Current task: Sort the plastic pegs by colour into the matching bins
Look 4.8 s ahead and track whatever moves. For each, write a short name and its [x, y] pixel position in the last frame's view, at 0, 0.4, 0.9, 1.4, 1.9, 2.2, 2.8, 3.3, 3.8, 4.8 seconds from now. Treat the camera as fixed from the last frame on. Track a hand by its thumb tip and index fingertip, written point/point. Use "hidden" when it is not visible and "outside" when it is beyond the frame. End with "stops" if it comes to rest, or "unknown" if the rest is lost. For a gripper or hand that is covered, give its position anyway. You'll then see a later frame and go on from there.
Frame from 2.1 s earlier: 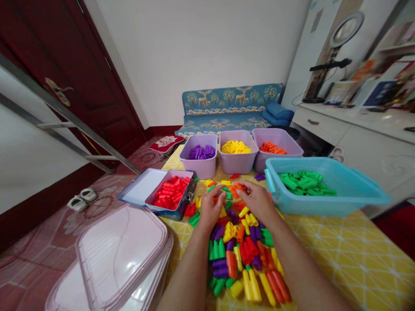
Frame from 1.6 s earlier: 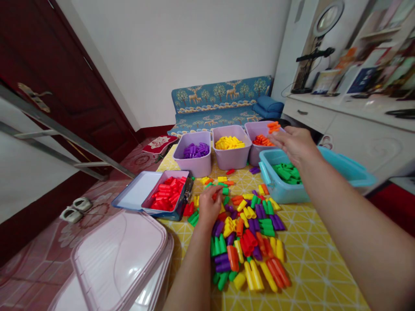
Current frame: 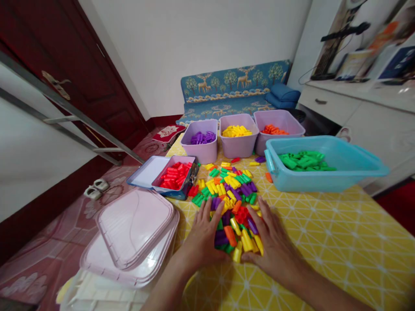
pile of mixed coloured pegs: [232, 212] [233, 196] [234, 191] [231, 190] [234, 193] stops
left hand: [225, 257]/[223, 203] [227, 195]/[228, 174] [229, 175]/[226, 168] [223, 168]/[226, 179] [218, 168]/[221, 169] [219, 175]/[220, 174] [222, 173]/[222, 178] [228, 180]/[228, 172] [229, 180]/[231, 182] [224, 170]/[225, 169]
right hand: [244, 249]/[250, 207] [240, 188]/[242, 175] [234, 182]/[233, 174] [236, 176]/[234, 166] [231, 179]/[226, 174] [240, 168]/[237, 166] [235, 181]/[234, 174] [238, 170]/[239, 177] [233, 177]/[231, 175] [233, 169]/[231, 167]

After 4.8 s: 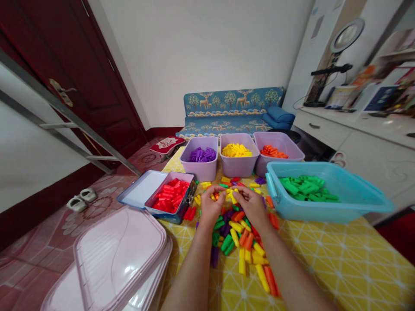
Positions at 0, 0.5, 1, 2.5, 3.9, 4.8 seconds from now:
yellow peg: [233, 196] [233, 191] [248, 153] hidden hidden hidden
yellow peg: hidden hidden hidden hidden [229, 208] [234, 191]
left hand: [224, 192]/[225, 191] [219, 188]/[224, 193] [217, 187]/[225, 194] [229, 206]/[231, 188] [215, 187]/[211, 183] [216, 189]/[219, 189]
right hand: [234, 193]/[231, 189] [236, 193]/[233, 194] [246, 154]/[246, 155] [241, 194]/[234, 187] [233, 211]/[232, 212] [234, 193]/[233, 186]

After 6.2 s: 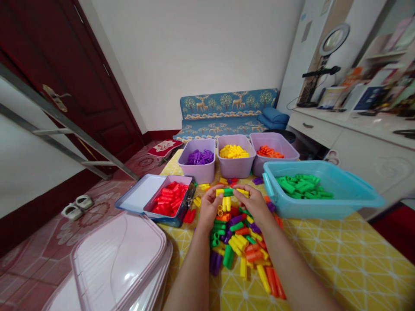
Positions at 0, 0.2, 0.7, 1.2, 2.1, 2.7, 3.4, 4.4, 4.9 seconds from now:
yellow peg: [243, 193] [242, 196] [250, 207] [236, 208] [244, 153] hidden hidden hidden hidden
yellow peg: [220, 193] [221, 193] [224, 195] [218, 193] [223, 197] [227, 200] hidden hidden hidden
green peg: [228, 192] [230, 194] [240, 210] hidden hidden hidden hidden hidden hidden
red peg: hidden hidden hidden hidden hidden hidden hidden [229, 197] [216, 192]
left hand: [225, 195]/[224, 187] [226, 195]/[225, 185] [222, 193]/[224, 184] [222, 195]/[220, 186] [217, 194]/[219, 190] [220, 193]/[223, 188] [216, 191]/[221, 191] [225, 195]/[227, 192] [220, 194]/[222, 197]
right hand: [233, 191]/[233, 187] [232, 195]/[232, 191] [240, 211]/[241, 208] [237, 210]/[234, 206] [240, 160]/[242, 148] [226, 201]/[224, 197] [231, 178]/[228, 173] [229, 200]/[228, 196] [220, 193]/[219, 188]

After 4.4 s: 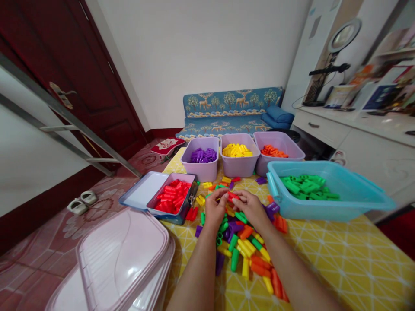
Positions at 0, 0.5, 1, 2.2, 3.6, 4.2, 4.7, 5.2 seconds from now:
red peg: [232, 196] [219, 191] hidden hidden hidden hidden hidden hidden
left hand: [228, 194]/[230, 191] [223, 193]/[225, 196] [221, 193]/[224, 192] [212, 190]/[218, 190] [208, 190]/[211, 185] [208, 190]/[210, 186] [200, 190]/[208, 193] [202, 190]/[209, 191]
right hand: [232, 199]/[231, 195] [223, 192]/[222, 187] [220, 193]/[217, 182] [237, 178]/[240, 184] [227, 177]/[229, 185] [237, 176]/[237, 184] [202, 189]/[197, 181] [200, 189]/[196, 183]

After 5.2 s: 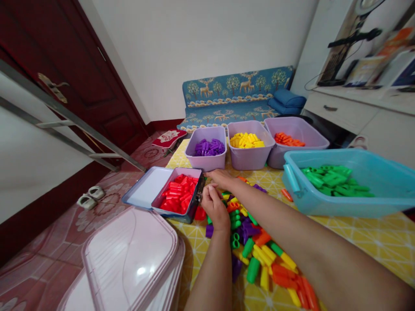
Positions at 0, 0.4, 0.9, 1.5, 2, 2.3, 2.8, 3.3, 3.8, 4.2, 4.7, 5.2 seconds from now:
purple peg: hidden hidden hidden [262, 194] [257, 192] [256, 187] [228, 181] [212, 147] hidden hidden hidden hidden
green peg: hidden hidden hidden hidden hidden hidden hidden hidden [248, 197] [246, 197] [287, 165] hidden
left hand: [211, 187]/[219, 188] [212, 186]/[219, 187] [215, 186]/[222, 186] [220, 187]/[226, 187] [225, 187]/[230, 187] [237, 188]/[239, 185] [231, 185]/[233, 180] [212, 150]/[213, 144] [238, 197]/[240, 183] [237, 197]/[242, 186] [238, 195]/[242, 190] [240, 195]/[244, 190]

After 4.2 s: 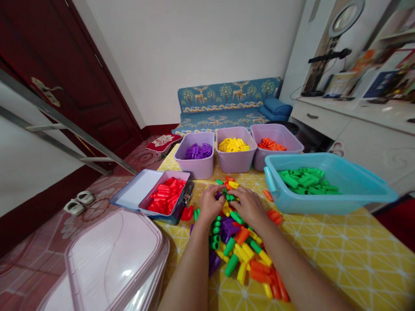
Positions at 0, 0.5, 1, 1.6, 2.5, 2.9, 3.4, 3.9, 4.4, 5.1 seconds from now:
green peg: [230, 198] [262, 166] hidden hidden hidden hidden hidden hidden hidden hidden
green peg: hidden hidden hidden [242, 206] [284, 158] hidden hidden hidden hidden hidden
orange peg: hidden hidden hidden hidden hidden hidden hidden hidden [243, 203] [250, 209]
left hand: [222, 198]/[227, 187] [223, 196]/[227, 191] [225, 196]/[229, 191] [225, 195]/[228, 191] [222, 188]/[224, 188] [223, 188]/[224, 188] [210, 183]/[217, 185] [215, 185]/[221, 187] [217, 185]/[222, 187] [219, 186]/[223, 187]
right hand: [232, 201]/[227, 193] [266, 170]/[258, 169] [275, 166]/[263, 166] [243, 215]/[237, 203] [282, 164]/[280, 167] [269, 167]/[262, 170] [228, 237]/[216, 225] [272, 213]/[256, 208] [242, 206]/[239, 197] [250, 213]/[249, 207]

